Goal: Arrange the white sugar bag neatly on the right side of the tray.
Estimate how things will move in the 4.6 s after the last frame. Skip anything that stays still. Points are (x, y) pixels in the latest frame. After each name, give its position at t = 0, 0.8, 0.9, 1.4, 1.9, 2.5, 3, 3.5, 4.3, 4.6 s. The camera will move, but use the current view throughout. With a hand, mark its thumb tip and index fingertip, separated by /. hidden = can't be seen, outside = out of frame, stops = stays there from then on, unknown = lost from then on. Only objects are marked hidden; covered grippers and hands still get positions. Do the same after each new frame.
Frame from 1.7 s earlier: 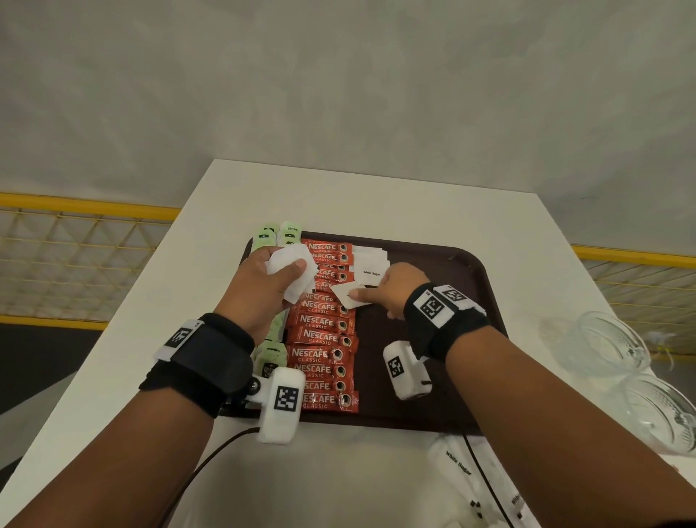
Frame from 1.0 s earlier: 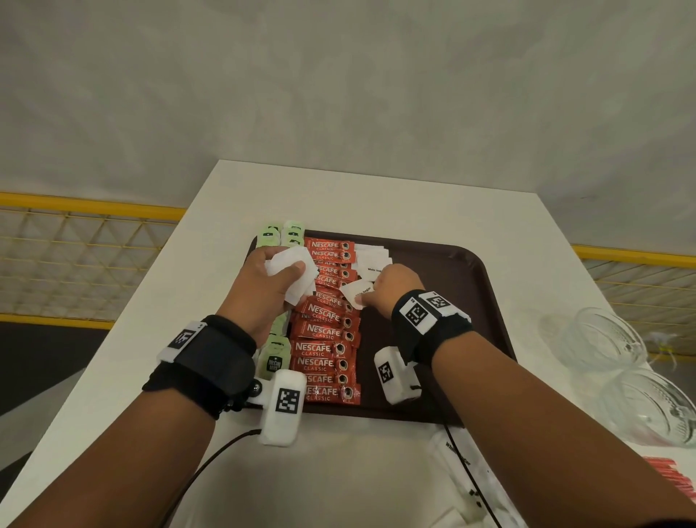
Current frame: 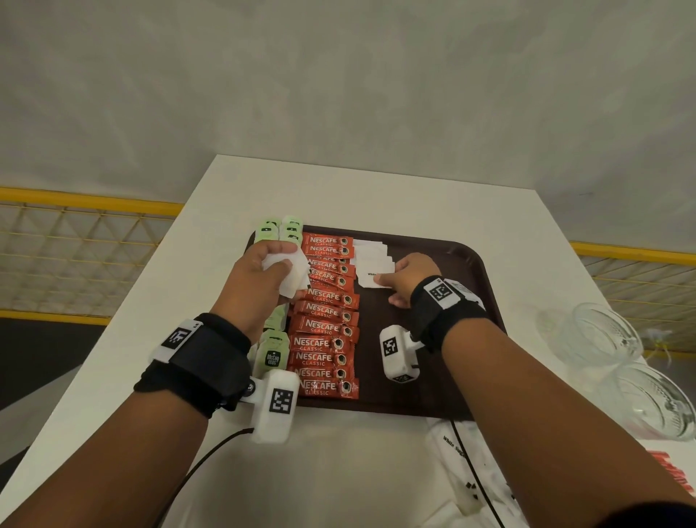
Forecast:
small stack of white sugar packets: (288, 271) (296, 271) (300, 270) (297, 274) (291, 278) (316, 276) (303, 278) hidden hidden hidden
white sugar packet: hidden hidden hidden (384, 257) (370, 280) hidden hidden hidden hidden hidden
white sugar packet: hidden hidden hidden hidden hidden (336, 284) (379, 287) (374, 287) hidden hidden
white sugar packet: hidden hidden hidden hidden hidden hidden hidden (318, 285) (374, 293) (374, 293)
left hand: (284, 264)/(294, 248) (292, 270)/(302, 247) (304, 272)/(307, 244) (304, 268)/(304, 249) (292, 274)/(297, 255) (326, 277)/(318, 257) (292, 278)/(302, 261) (311, 290)/(308, 265) (312, 291)/(299, 272) (297, 295)/(284, 277)
right hand: (373, 279)/(388, 275) (382, 262)/(397, 268) (378, 247)/(388, 259) (387, 263)/(393, 260) (371, 278)/(386, 287) (329, 276)/(346, 290) (384, 282)/(395, 289) (374, 279)/(396, 289) (379, 288)/(388, 287) (376, 288)/(394, 297)

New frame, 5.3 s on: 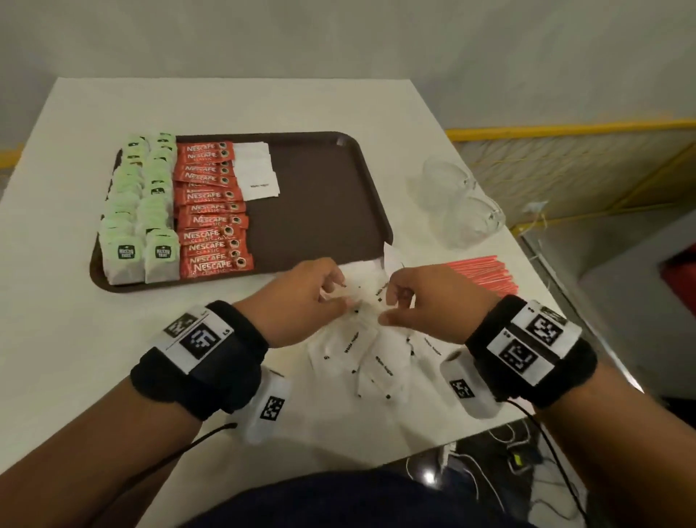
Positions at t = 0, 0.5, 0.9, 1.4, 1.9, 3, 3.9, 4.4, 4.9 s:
loose bunch of white sugar packets: (357, 316) (365, 345) (360, 347) (329, 299) (282, 259) (213, 178) (169, 193) (184, 197) (189, 183)
left hand: (354, 295)/(346, 278) (362, 355)/(339, 320) (354, 349)/(328, 345) (312, 308)/(312, 290) (285, 268)/(271, 246) (220, 190)/(206, 160) (173, 196)/(158, 176) (186, 202)/(171, 180) (197, 178)/(184, 168)
right hand: (375, 315)/(389, 303) (375, 367)/(389, 328) (379, 360)/(380, 312) (381, 301)/(388, 277) (305, 262)/(307, 236) (229, 173)/(252, 169) (264, 181)/(271, 176) (234, 162)/(255, 158) (216, 190)/(226, 186)

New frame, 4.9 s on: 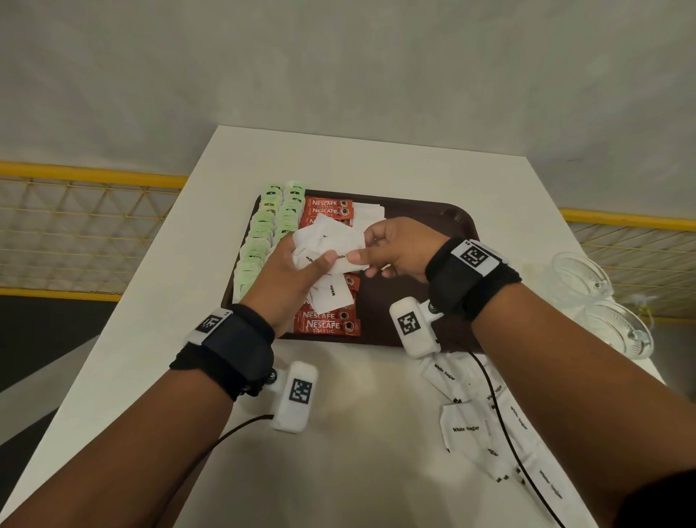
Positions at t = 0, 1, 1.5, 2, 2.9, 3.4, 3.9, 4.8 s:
loose bunch of white sugar packets: (327, 249) (307, 250) (311, 252) (303, 251) (300, 261) (312, 266) (301, 270) (310, 264)
white sugar packet: (346, 257) (376, 263) (374, 267) (374, 267) hidden hidden hidden hidden
white sugar packet: hidden hidden hidden (362, 245) (374, 270) (374, 275) hidden hidden
white sugar packet: hidden hidden hidden hidden hidden (354, 234) (378, 279) hidden
left hand: (341, 250)/(323, 232) (305, 252)/(295, 234) (310, 254)/(298, 236) (301, 243)/(298, 231) (295, 253)/(289, 244) (318, 256)/(312, 250) (305, 260)/(296, 253) (320, 251)/(311, 245)
right hand: (348, 259)/(357, 255) (373, 266)/(393, 264) (358, 229)/(373, 248) (373, 253)/(382, 249) (378, 266)/(398, 274) (364, 240)/(373, 238) (388, 275)/(394, 273) (327, 281)/(337, 275)

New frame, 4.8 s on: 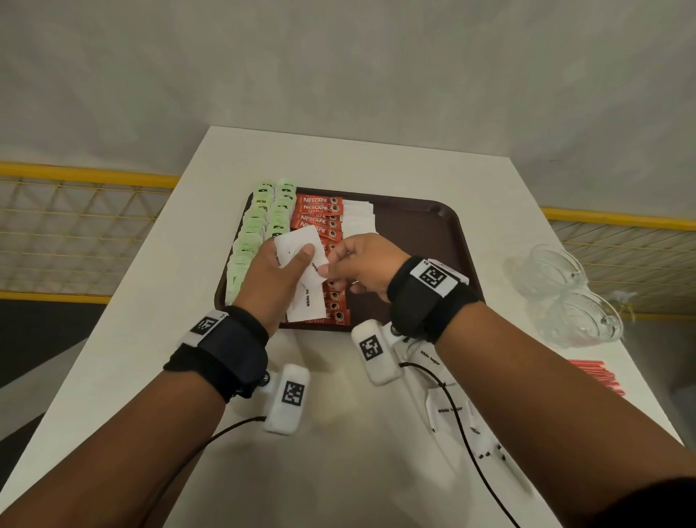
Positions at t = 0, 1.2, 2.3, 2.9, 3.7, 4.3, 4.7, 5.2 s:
loose bunch of white sugar packets: (301, 255) (289, 252) (290, 293) (282, 303) (282, 291) (311, 293) (312, 292) (302, 297)
white sugar packet: hidden (325, 354) (323, 353) (327, 362) (334, 283) (338, 298) (346, 295) (367, 286)
left hand: (310, 242)/(302, 237) (303, 252)/(287, 237) (302, 288)/(294, 274) (282, 286)/(287, 284) (277, 279)/(281, 275) (327, 296)/(321, 276) (326, 289)/(325, 277) (305, 285)/(305, 281)
right hand: (317, 271)/(327, 265) (382, 279)/(384, 275) (320, 356)/(335, 331) (322, 346)/(335, 345) (338, 289)/(346, 292) (348, 306)/(352, 292) (357, 294)/(361, 290) (374, 291)/(382, 292)

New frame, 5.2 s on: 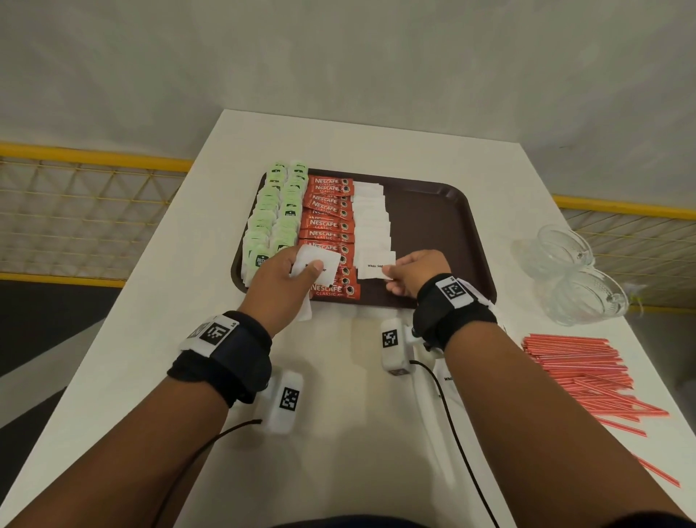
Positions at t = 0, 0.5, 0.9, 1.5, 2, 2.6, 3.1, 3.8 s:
loose bunch of white sugar packets: (315, 268) (316, 267) (329, 273) hidden hidden hidden hidden hidden
white sugar packet: hidden hidden (345, 260) (373, 273) hidden hidden hidden hidden
white sugar packet: hidden hidden hidden (313, 295) (328, 273) (359, 252) (381, 277) hidden
left hand: (318, 256)/(318, 253) (310, 256)/(321, 258) (341, 255)/(348, 259) (307, 275)/(311, 261) (328, 269)/(312, 243) (336, 268)/(335, 258) (327, 278)/(331, 272) (384, 277)/(387, 269)
right hand: (383, 267)/(391, 268) (378, 261)/(393, 276) (348, 258)/(354, 260) (376, 268)/(387, 268) (345, 256)/(352, 261) (376, 267)/(378, 263) (399, 283)/(400, 286) (462, 291)/(477, 300)

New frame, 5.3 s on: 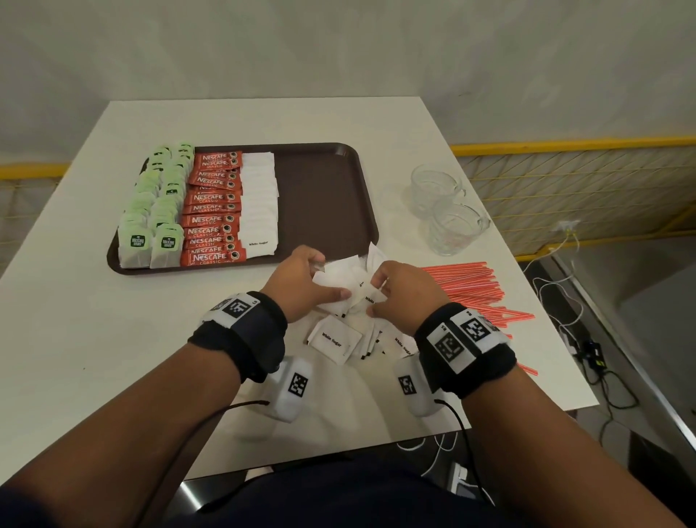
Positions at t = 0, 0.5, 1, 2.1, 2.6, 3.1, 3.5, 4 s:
bunch of white sugar packets: (348, 285) (333, 278) (269, 251) (174, 237) (191, 239) (196, 239) (198, 232) (185, 231)
white sugar packet: hidden hidden hidden (253, 244) (236, 245) stops
white sugar packet: hidden hidden hidden hidden hidden hidden (227, 220) (252, 227)
left hand: (348, 292)/(325, 263) (327, 280)/(313, 272) (268, 251)/(266, 230) (177, 234)/(167, 223) (199, 239)/(189, 223) (208, 240)/(193, 217) (211, 236)/(205, 209) (191, 232)/(181, 216)
right hand: (367, 309)/(372, 286) (379, 268)/(379, 262) (288, 256)/(299, 248) (257, 255)/(265, 238) (217, 220)/(234, 219) (235, 225)/(230, 220) (226, 222)/(236, 216) (261, 227)/(270, 220)

